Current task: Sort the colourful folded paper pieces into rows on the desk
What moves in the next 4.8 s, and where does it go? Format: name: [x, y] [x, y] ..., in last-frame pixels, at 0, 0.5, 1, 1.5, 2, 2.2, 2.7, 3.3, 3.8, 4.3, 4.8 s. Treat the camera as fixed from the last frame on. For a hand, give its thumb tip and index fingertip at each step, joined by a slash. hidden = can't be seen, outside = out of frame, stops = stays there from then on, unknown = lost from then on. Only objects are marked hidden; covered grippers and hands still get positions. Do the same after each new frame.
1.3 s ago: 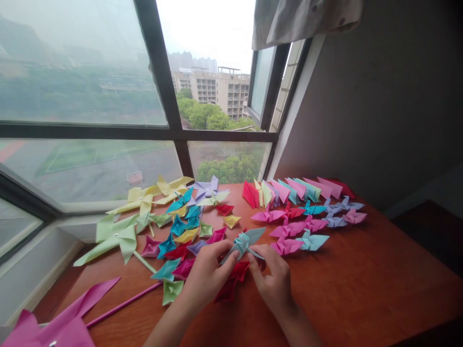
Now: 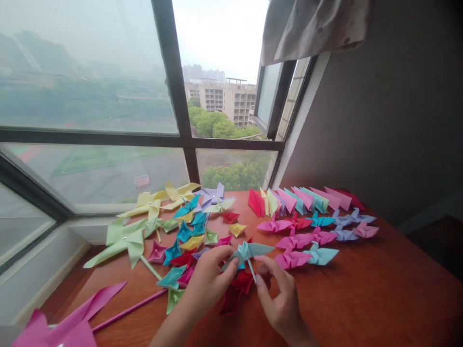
light blue paper crane: [245, 253] [252, 267] [258, 274] [256, 269] [251, 262] [243, 254] [254, 259] [250, 262] [245, 267] stops
light green paper crane: [220, 205] [220, 205] [220, 205] [220, 205] [220, 205] [220, 205] [220, 205] [220, 205] [220, 205] [228, 205] [230, 203]
left hand: [239, 259]/[238, 269] [248, 273]/[247, 281] [252, 278]/[248, 281] [242, 274]/[237, 281] [232, 259]/[228, 271] [225, 249]/[221, 262] [241, 257]/[238, 269] [231, 245]/[230, 253] [219, 217]/[217, 219] [224, 216]/[222, 215] [227, 210]/[229, 213]
right hand: [259, 277]/[255, 262] [260, 265]/[256, 274] [269, 268]/[265, 278] [278, 263]/[279, 279] [275, 257]/[274, 265] [281, 256]/[278, 266] [266, 264]/[262, 267] [261, 265]/[258, 267] [257, 269]/[252, 270] stops

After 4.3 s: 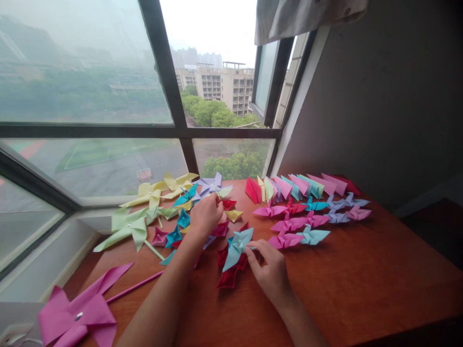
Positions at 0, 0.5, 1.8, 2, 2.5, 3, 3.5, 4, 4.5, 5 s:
light green paper crane: [224, 193] [225, 191] [304, 249] [300, 253] [250, 255] [257, 264] [255, 256] [262, 255] stops
left hand: [221, 203]/[218, 203] [223, 198]/[225, 200] [238, 240]/[242, 240] [237, 241]/[239, 245] [251, 268]/[246, 285] [250, 273]/[246, 285] [244, 263]/[241, 278] [255, 276]/[259, 278] [254, 277]/[260, 279] [252, 272]/[256, 276]
right hand: [249, 250]/[245, 251] [248, 250]/[245, 252] [311, 260]/[310, 258] [310, 266]/[308, 263] [277, 278]/[273, 267] [269, 265]/[265, 270] [291, 259]/[289, 256] [267, 265]/[268, 256] [267, 264]/[268, 256] [278, 271]/[276, 273]

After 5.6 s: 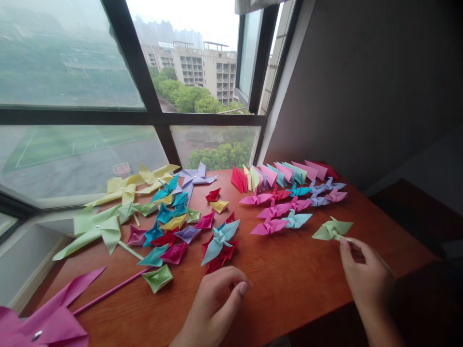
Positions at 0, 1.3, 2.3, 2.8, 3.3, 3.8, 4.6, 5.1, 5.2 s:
light blue paper crane: [220, 240] [220, 240] [228, 234] [296, 222] [346, 216] [344, 215] [337, 208] stops
light green paper crane: [332, 230] [318, 215] stops
left hand: [245, 285]/[249, 293] [244, 283]/[247, 299] [212, 253]/[212, 259] [215, 256]/[216, 259] [217, 256]/[218, 258] [218, 257]/[219, 259] stops
right hand: [343, 240]/[346, 241] [328, 220]/[330, 219] [241, 242]/[237, 244] [309, 233]/[307, 231] [356, 223]/[356, 224] [353, 221]/[354, 222] [341, 214]/[341, 216] [339, 215]/[341, 213] [343, 215]/[344, 211]

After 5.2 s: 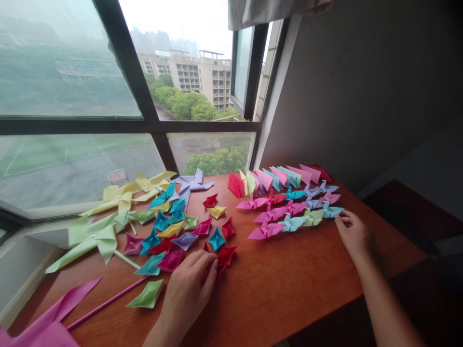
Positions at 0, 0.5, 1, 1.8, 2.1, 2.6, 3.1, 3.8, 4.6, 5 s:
teal paper crane: [163, 197] [163, 197] [167, 195] [176, 184] [218, 213] [220, 229] [219, 230] [218, 237] [219, 240] [215, 238]
left hand: [216, 264]/[220, 263] [207, 253]/[211, 247] [168, 203]/[165, 194] [173, 188]/[173, 187] [213, 226]/[217, 223] [216, 243]/[215, 224] [213, 235]/[214, 233] [216, 237]/[216, 241] [210, 242]/[210, 247] [206, 242]/[205, 247]
right hand: [337, 217]/[339, 213] [260, 241]/[253, 240] [240, 256]/[232, 256] [237, 258]/[230, 258] [239, 240]/[236, 230] [229, 224]/[225, 225] [230, 224]/[227, 225] [225, 232]/[226, 241] [241, 227]/[240, 238] [247, 218]/[249, 232]

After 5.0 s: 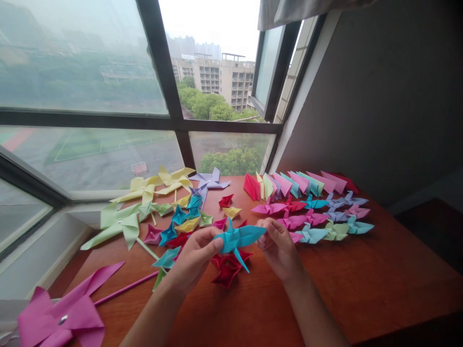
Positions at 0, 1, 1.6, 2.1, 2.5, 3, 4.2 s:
teal paper crane: [234, 238] [239, 227] [242, 224] [241, 229] [242, 227] [241, 229] hidden
left hand: [224, 241]/[222, 246] [237, 238]/[232, 244] [237, 237]/[235, 233] [239, 241]/[242, 239] [239, 242]/[244, 238] [237, 240]/[239, 238] [237, 235]/[236, 242]
right hand: [267, 222]/[267, 237] [250, 234]/[248, 234] [253, 231]/[250, 231] [242, 236]/[243, 228] [243, 236]/[244, 229] [246, 235]/[245, 231] unknown

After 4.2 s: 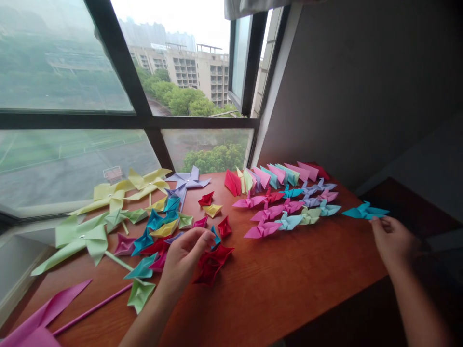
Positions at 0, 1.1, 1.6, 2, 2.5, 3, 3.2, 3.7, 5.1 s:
left hand: [215, 235]/[215, 241] [213, 233]/[215, 241] [213, 234]/[214, 240] [212, 233]/[215, 239] [211, 233]/[213, 239] [197, 226]/[199, 232] [199, 227]/[201, 234] [188, 273]/[193, 275] [207, 289]/[208, 281]

